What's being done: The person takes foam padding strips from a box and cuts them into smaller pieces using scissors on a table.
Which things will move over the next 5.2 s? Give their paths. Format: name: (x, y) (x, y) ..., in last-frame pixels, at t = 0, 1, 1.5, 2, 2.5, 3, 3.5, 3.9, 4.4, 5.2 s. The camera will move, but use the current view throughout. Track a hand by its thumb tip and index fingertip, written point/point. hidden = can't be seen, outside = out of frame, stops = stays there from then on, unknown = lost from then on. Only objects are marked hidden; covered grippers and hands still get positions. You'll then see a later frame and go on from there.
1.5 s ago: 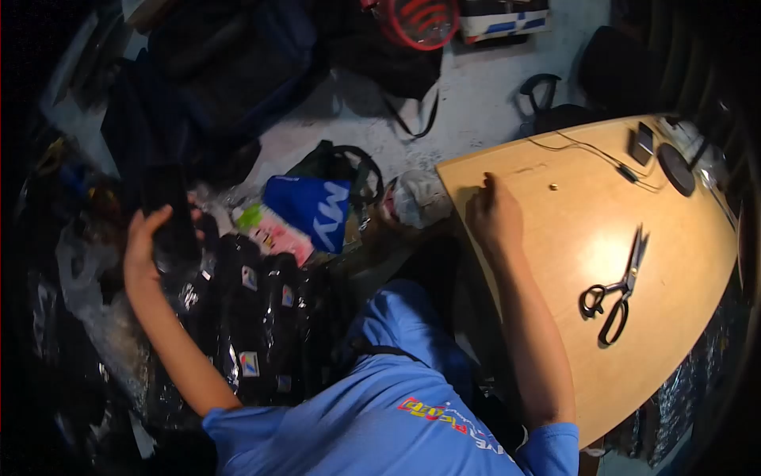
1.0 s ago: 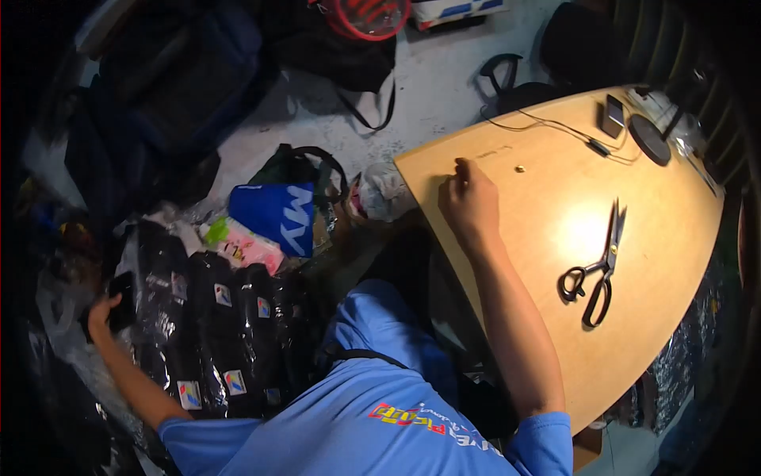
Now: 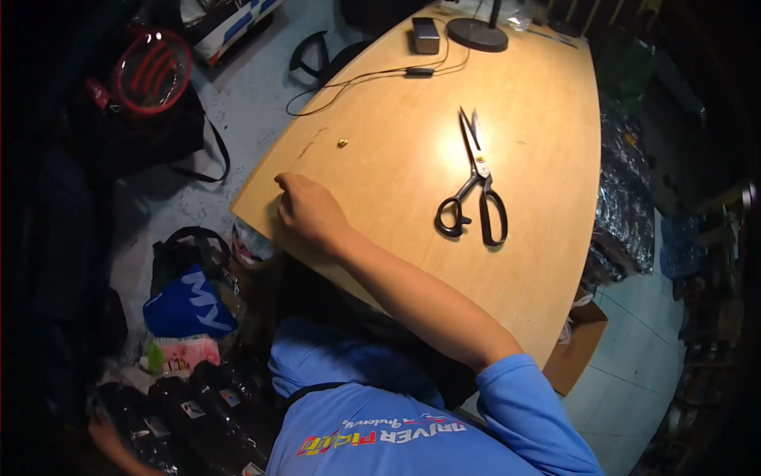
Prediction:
long white foam strip: hidden (590, 326) (567, 315) (577, 310) (600, 353) (617, 335) (678, 369) (601, 285) (448, 186) (442, 176)
left hand: (96, 409)/(89, 412) (545, 388)/(563, 383) (562, 372)/(571, 369) (566, 366)/(577, 367) (560, 372)/(572, 372) (568, 372)/(577, 370) (650, 403)/(662, 383) (486, 261)/(484, 248) (334, 175)/(333, 178) (411, 188)/(415, 171)
right hand: (286, 201)/(283, 179) (586, 371)/(585, 365) (556, 331)/(563, 336) (577, 308)/(574, 306) (596, 357)/(592, 355) (615, 353)/(617, 346) (682, 421)/(683, 404) (684, 392)/(680, 376) (557, 225)/(562, 217) (451, 211)/(479, 208)

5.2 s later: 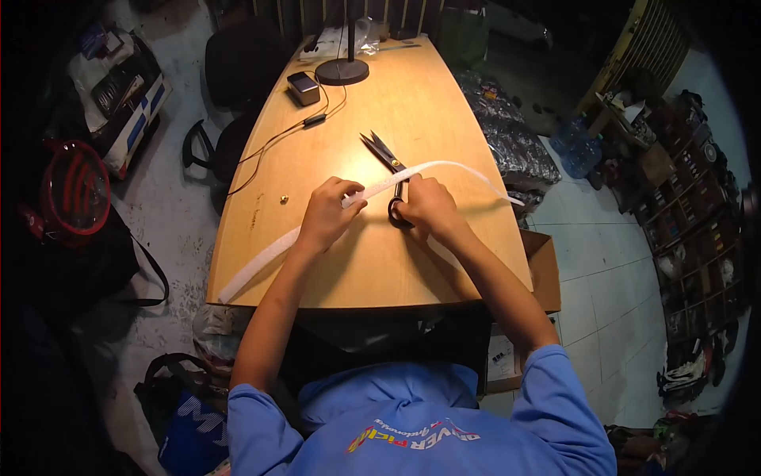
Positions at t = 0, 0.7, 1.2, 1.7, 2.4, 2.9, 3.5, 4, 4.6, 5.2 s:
large black scissors: (400, 171) (422, 206) (427, 252) (418, 257) (407, 241) (399, 245) (432, 255) (437, 265) (425, 250) (430, 256)
long white foam strip: (375, 189) (370, 171) (372, 187) (370, 187) (370, 196) (365, 200) (351, 161) (433, 177) (452, 184) (439, 186)
left hand: (363, 204)/(359, 190) (371, 179)/(368, 163) (365, 196)/(366, 181) (365, 197)/(363, 184) (373, 202)/(373, 189) (364, 205)/(363, 194) (449, 143)/(448, 133) (507, 197)/(505, 187) (419, 192)/(418, 178) (406, 188)/(407, 180)
right hand: (398, 207)/(416, 196) (436, 243)/(449, 212) (433, 271)/(431, 277) (420, 295)/(425, 270) (402, 272)/(411, 255) (392, 262)/(397, 257) (439, 298)/(449, 256) (448, 283)/(451, 248) (453, 290)/(450, 258) (469, 198)/(463, 193)

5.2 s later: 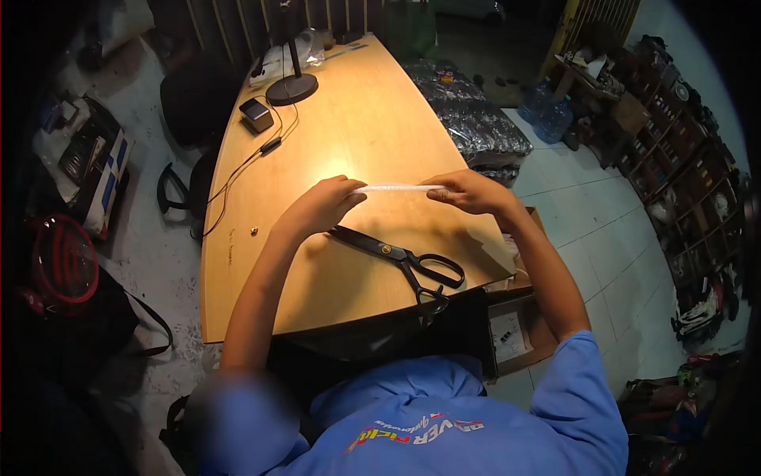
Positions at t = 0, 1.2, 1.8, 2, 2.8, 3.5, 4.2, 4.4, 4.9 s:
long white foam strip: (396, 188) (364, 223) (364, 225) (377, 216) (569, 333) hidden hidden hidden hidden
white foam strip: hidden hidden hidden hidden hidden (508, 268) (544, 229) (573, 202) (440, 192)
left hand: (362, 197)/(363, 189) (303, 245)/(301, 236) (295, 244)/(296, 240) (298, 233)/(300, 226) (474, 227)/(479, 214) (509, 224)/(520, 219) (516, 221)/(522, 207) (544, 214)/(542, 199) (365, 224)/(362, 225)
right hand: (428, 193)/(423, 189) (424, 209)/(424, 212) (437, 210)/(433, 209) (453, 204)/(450, 204) (591, 354)/(591, 356) (504, 274)/(507, 270) (568, 213)/(562, 213) (614, 184)/(603, 182) (520, 158)/(512, 161)

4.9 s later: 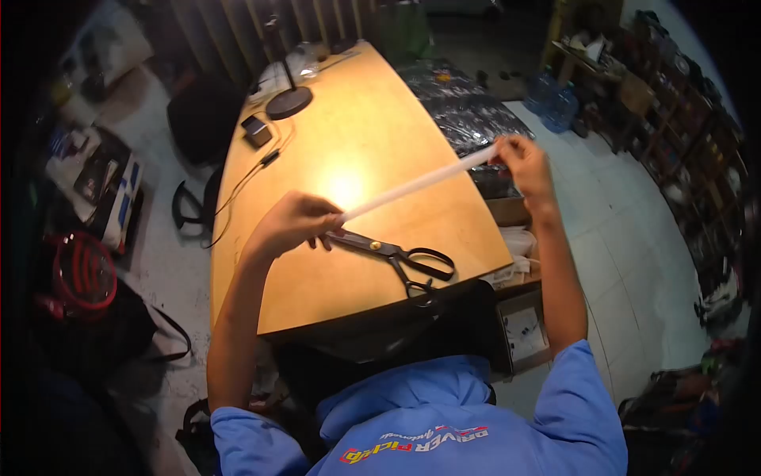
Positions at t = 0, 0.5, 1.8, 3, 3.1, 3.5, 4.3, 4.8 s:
white foam strip: (416, 184) (346, 238) (572, 189) hidden hidden hidden hidden hidden
white foam strip: hidden hidden hidden (525, 257) (525, 257) (553, 194) (352, 200) (342, 206)
left hand: (342, 220)/(343, 222) (274, 271)/(276, 266) (457, 221)/(478, 194) (516, 208)/(525, 210) (518, 209)/(525, 210) (513, 213)/(525, 198) (310, 244)/(305, 224) (311, 243)/(299, 232)
right hand: (499, 142)/(493, 146) (422, 192)/(431, 184) (575, 242)/(577, 238) (539, 263)/(540, 265) (538, 257)/(540, 260) (583, 200)/(582, 206) (426, 275)/(423, 236) (414, 293)/(410, 256)

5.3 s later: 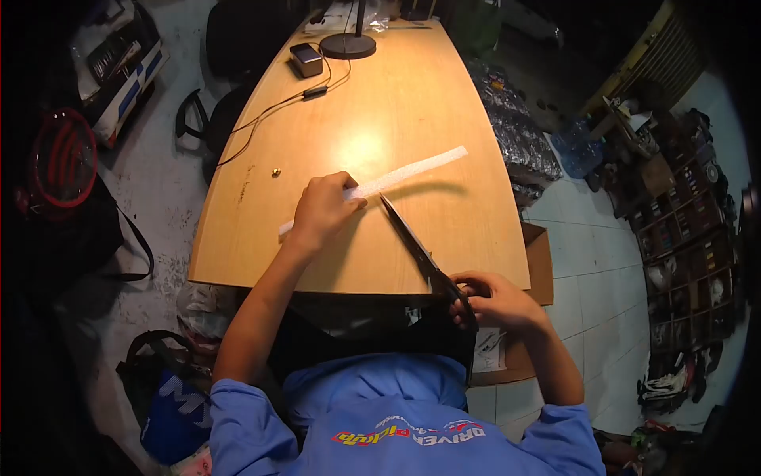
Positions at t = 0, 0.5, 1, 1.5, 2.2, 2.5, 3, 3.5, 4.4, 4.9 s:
large black scissors: (430, 269) (432, 259) (433, 261) (426, 258) (510, 254) (480, 217) (465, 220) (468, 252) stops
white foam strip: (375, 187) (379, 197) (378, 196) (379, 198) (422, 138) (374, 167) (460, 208) (528, 279) hidden hidden
left hand: (361, 202)/(350, 188) (367, 210)/(357, 198) (370, 211)/(361, 199) (365, 210)/(356, 198) (413, 158)/(413, 153) (398, 169)/(395, 161) (471, 221)/(458, 218) (544, 288)/(555, 278) (531, 242)/(540, 243) (538, 241)/(534, 242)
right hand: (460, 306)/(446, 289) (455, 292)/(443, 285) (454, 291)/(440, 281) (444, 291)/(436, 283) (507, 305)/(525, 274) (481, 257)/(498, 229) (469, 261)/(479, 236) (556, 309)/(569, 301) (506, 278)/(504, 280) (469, 285)/(465, 294)

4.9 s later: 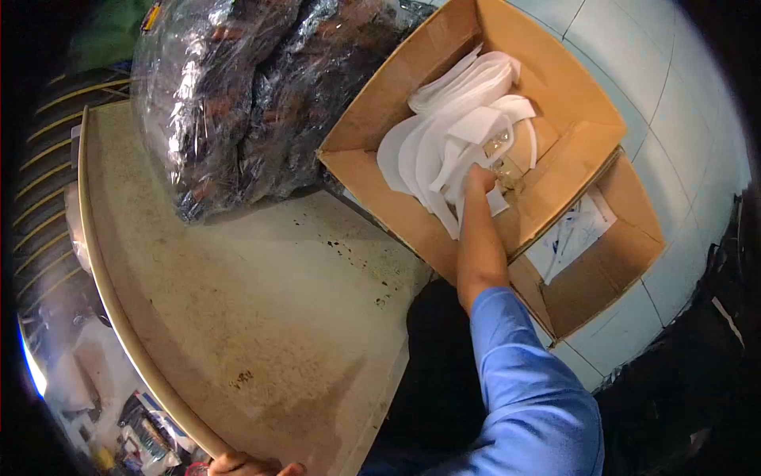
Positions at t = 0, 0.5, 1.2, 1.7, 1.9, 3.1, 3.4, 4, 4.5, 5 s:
short white foam strip: hidden (504, 146) (614, 297) hidden hidden hidden hidden hidden hidden hidden
wide white foam sheet: (470, 143) (470, 143) (470, 143) (470, 143) (469, 162) (122, 444) (304, 453) (203, 387) (203, 398) (206, 408)
left hand: outside/(295, 466) outside/(289, 466) outside outside outside outside outside outside outside/(229, 465) outside/(221, 472)
right hand: (474, 164)/(482, 174) (481, 153)/(479, 154) (574, 333)/(567, 314) (525, 227)/(528, 211) (478, 140)/(481, 145) outside outside (169, 419)/(166, 403) outside/(194, 467) outside

